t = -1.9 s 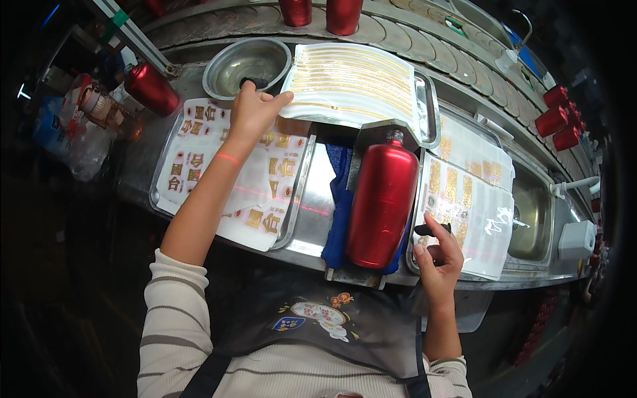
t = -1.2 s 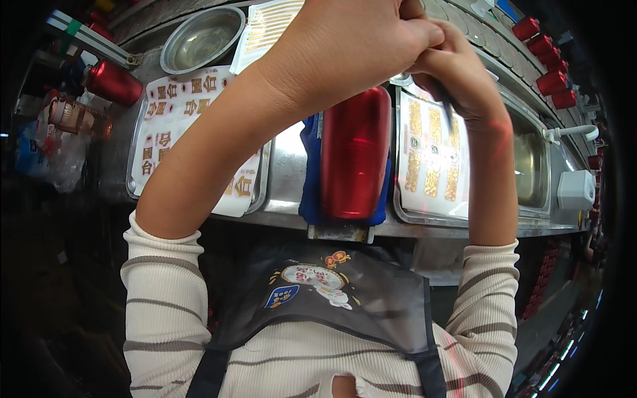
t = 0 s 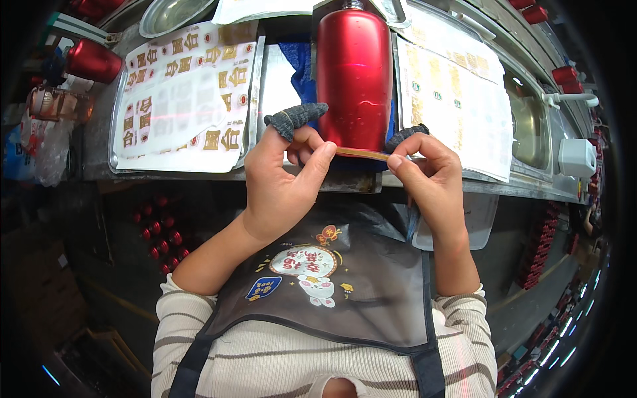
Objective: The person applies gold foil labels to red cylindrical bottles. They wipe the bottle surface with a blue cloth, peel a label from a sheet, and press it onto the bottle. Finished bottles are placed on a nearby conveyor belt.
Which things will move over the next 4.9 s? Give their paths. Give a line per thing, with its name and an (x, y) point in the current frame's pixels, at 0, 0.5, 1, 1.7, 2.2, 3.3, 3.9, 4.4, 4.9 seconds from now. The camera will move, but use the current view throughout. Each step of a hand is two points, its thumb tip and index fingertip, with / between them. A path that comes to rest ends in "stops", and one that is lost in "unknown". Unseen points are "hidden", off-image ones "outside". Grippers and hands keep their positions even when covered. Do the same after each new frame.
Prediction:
thin gold foil strip: (361, 153) (366, 154) (367, 153) (353, 152) (371, 150) (347, 150) (359, 155) stops
dark blue scraper: (412, 221) (415, 219) (413, 213) (398, 209) (402, 209) (408, 211) (421, 218) (408, 214) (416, 214)
left hand: (328, 146)/(318, 118) (340, 149)/(306, 93) (344, 147)/(310, 89) (316, 185)/(323, 153) (323, 172)/(348, 149) (336, 167)/(358, 151) (322, 178)/(317, 152) (348, 156)/(359, 117) (325, 176)/(327, 155)
right hand: (391, 156)/(396, 164) (393, 158)/(398, 165) (392, 155)/(396, 161) (373, 151)/(391, 157) (382, 148)/(389, 154) (388, 155)/(388, 156) (397, 161)/(399, 165) (386, 157)/(388, 159) (389, 157)/(393, 161)

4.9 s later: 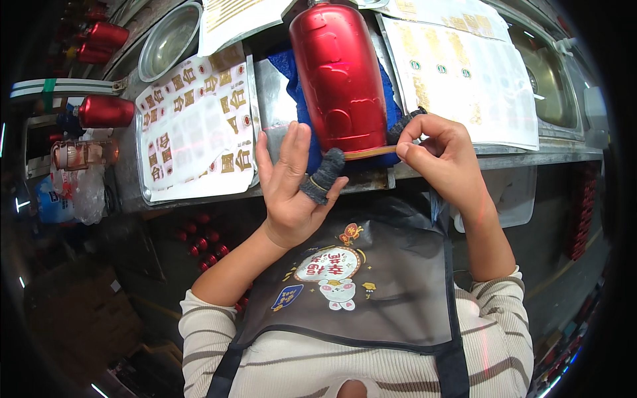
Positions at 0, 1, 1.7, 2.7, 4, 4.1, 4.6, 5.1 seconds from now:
thin gold foil strip: (368, 152) (364, 156) (360, 154) (360, 156) (353, 157) (356, 154) (357, 151) (350, 152)
left hand: (339, 178)/(335, 158) (336, 179)/(330, 158) (341, 167)/(324, 130) (324, 178)/(322, 156) (335, 187)/(316, 154) (337, 187)/(321, 160) (330, 177)/(335, 156) (350, 156)/(322, 105)
right hand: (399, 149)/(403, 151) (395, 149)/(401, 152) (391, 149)/(395, 150) (399, 154)/(404, 156) (370, 163)/(392, 142) (354, 161)/(390, 131) (370, 147)/(388, 133) (368, 164)/(380, 128)

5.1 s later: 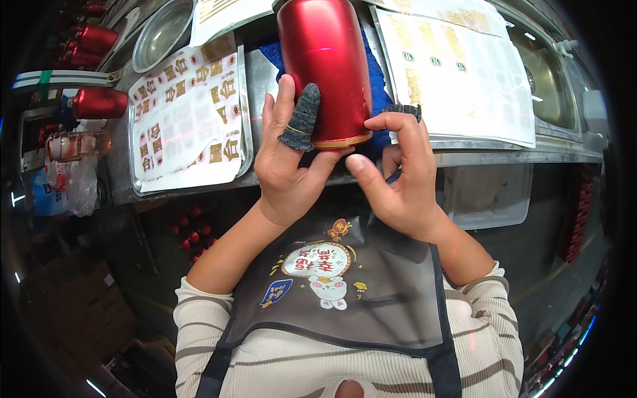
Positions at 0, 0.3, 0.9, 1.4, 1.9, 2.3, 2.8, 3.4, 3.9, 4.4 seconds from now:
red cylindrical bottle: (325, 68) (330, 69) (327, 69) (327, 70) (326, 67) (326, 69) (331, 63) (328, 60) (333, 76) (338, 71)
thin gold foil strip: (342, 143) (352, 144) (331, 146) (360, 142) (343, 145) (340, 146) (358, 136) (351, 147) (348, 157) (350, 157)
dark blue scraper: hidden hidden hidden hidden hidden hidden (398, 192) (430, 116) (445, 69) (444, 39)
left hand: (342, 148)/(313, 94) (323, 172)/(310, 146) (322, 171)/(307, 142) (324, 169)/(320, 145) (323, 171)/(320, 148) (323, 174)/(319, 150) (355, 161)/(358, 144) (355, 142)/(343, 84) (343, 154)/(291, 78) (355, 153)/(295, 72)
right hand: (361, 156)/(374, 120) (329, 145)/(369, 105) (334, 139)/(367, 105) (341, 140)/(368, 105) (353, 138)/(366, 108) (353, 134)/(365, 107) (404, 142)/(395, 126) (379, 181)/(367, 170) (417, 18)/(416, 7) (419, 5)/(422, 5)

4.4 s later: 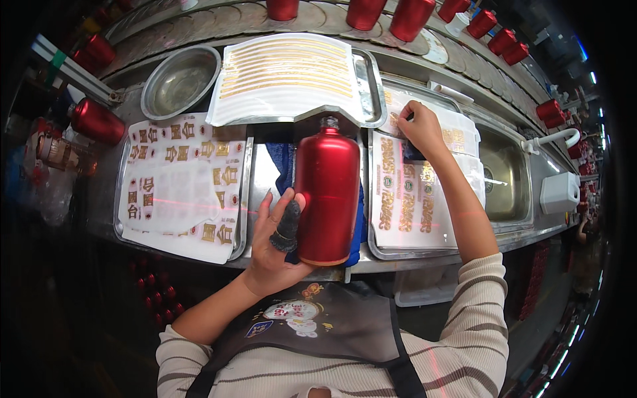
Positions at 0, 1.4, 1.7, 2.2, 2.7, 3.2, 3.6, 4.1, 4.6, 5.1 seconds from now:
red cylindrical bottle: (326, 194) (331, 199) (330, 202) (332, 205) (332, 204) (333, 206) (330, 204) (335, 203) (331, 199) (336, 182)
thin gold foil strip: (323, 263) (326, 275) (324, 277) (324, 280) (321, 279) (327, 284) (323, 280) (325, 280) (331, 273) (341, 267)
dark blue scraper: (413, 152) (372, 273) (371, 276) (371, 278) (380, 267) (367, 211) (353, 157) (353, 244) (353, 250) (374, 259)
left hand: (324, 255)/(297, 196) (329, 211)/(314, 172) (326, 212)/(316, 175) (330, 206)/(321, 175) (327, 210)/(317, 180) (333, 230)/(319, 192) (296, 214)/(312, 205) (294, 210)/(302, 212) (348, 268)/(313, 193) (347, 263)/(342, 204)
right hand: (401, 119)/(403, 118) (348, 212)/(373, 175) (344, 218)/(372, 178) (344, 218)/(374, 179) (361, 204)/(379, 176) (370, 202)/(375, 182) (342, 198)/(329, 184) (365, 228)/(361, 215) (360, 245)/(360, 231) (360, 228)/(372, 197)

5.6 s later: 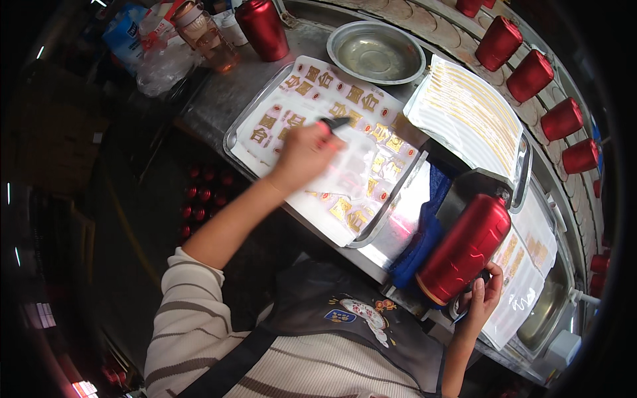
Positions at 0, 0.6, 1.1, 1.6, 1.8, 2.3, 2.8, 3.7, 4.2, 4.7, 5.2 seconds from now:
gold label with two large characters: (265, 127) hidden hidden hidden hidden hidden hidden (467, 242) stops
dark blue scraper: (459, 308) (459, 315) (457, 312) (459, 312) (454, 313) (448, 306) hidden hidden (468, 285) (464, 295) (465, 293)
left hand: (343, 151)/(334, 151) (299, 140)/(291, 113) (290, 134)/(296, 128) (300, 119)/(296, 104) (300, 118)/(296, 101) (303, 112)/(298, 97) (339, 139)/(347, 130) (496, 216)/(498, 210) (477, 203)/(480, 174) (457, 263)/(451, 229) (462, 259)/(459, 219)
right hand: (478, 277)/(484, 264) (479, 277)/(484, 263) (479, 274)/(481, 260) (480, 276)/(482, 261) (476, 276)/(481, 262) (469, 269)/(474, 256) (428, 291)/(481, 263) (467, 259)/(488, 235) (467, 264)/(494, 238) (465, 263)/(492, 224) (465, 258)/(496, 220)

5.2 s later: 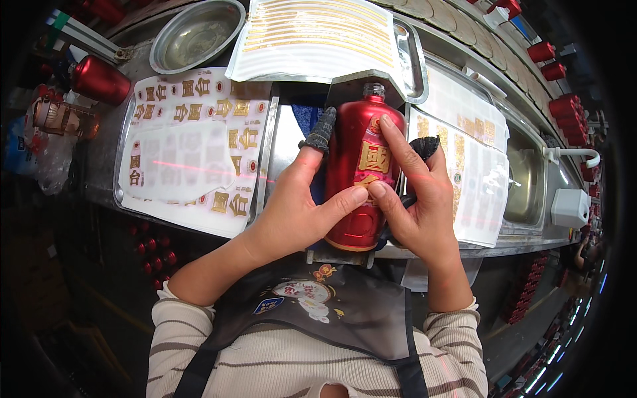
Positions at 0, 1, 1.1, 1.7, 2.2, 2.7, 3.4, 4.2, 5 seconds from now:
dark blue scraper: (390, 227) (397, 224) (395, 222) (393, 198) (395, 193) (401, 190) (401, 218) (390, 233) (440, 178)
left hand: (365, 190)/(344, 145) (362, 173)/(334, 112) (366, 157)/(339, 107) (375, 134)/(353, 109) (371, 122)/(357, 100) (376, 109)/(362, 100) (381, 143)/(349, 113) (346, 174)/(330, 134) (366, 202)/(334, 136)
right hand: (370, 186)/(384, 123) (387, 170)/(410, 116) (387, 162)/(409, 116) (384, 135)/(401, 110) (388, 127)/(397, 106) (390, 123)/(395, 106) (398, 160)/(404, 128) (389, 178)/(403, 141) (449, 163)/(447, 143)

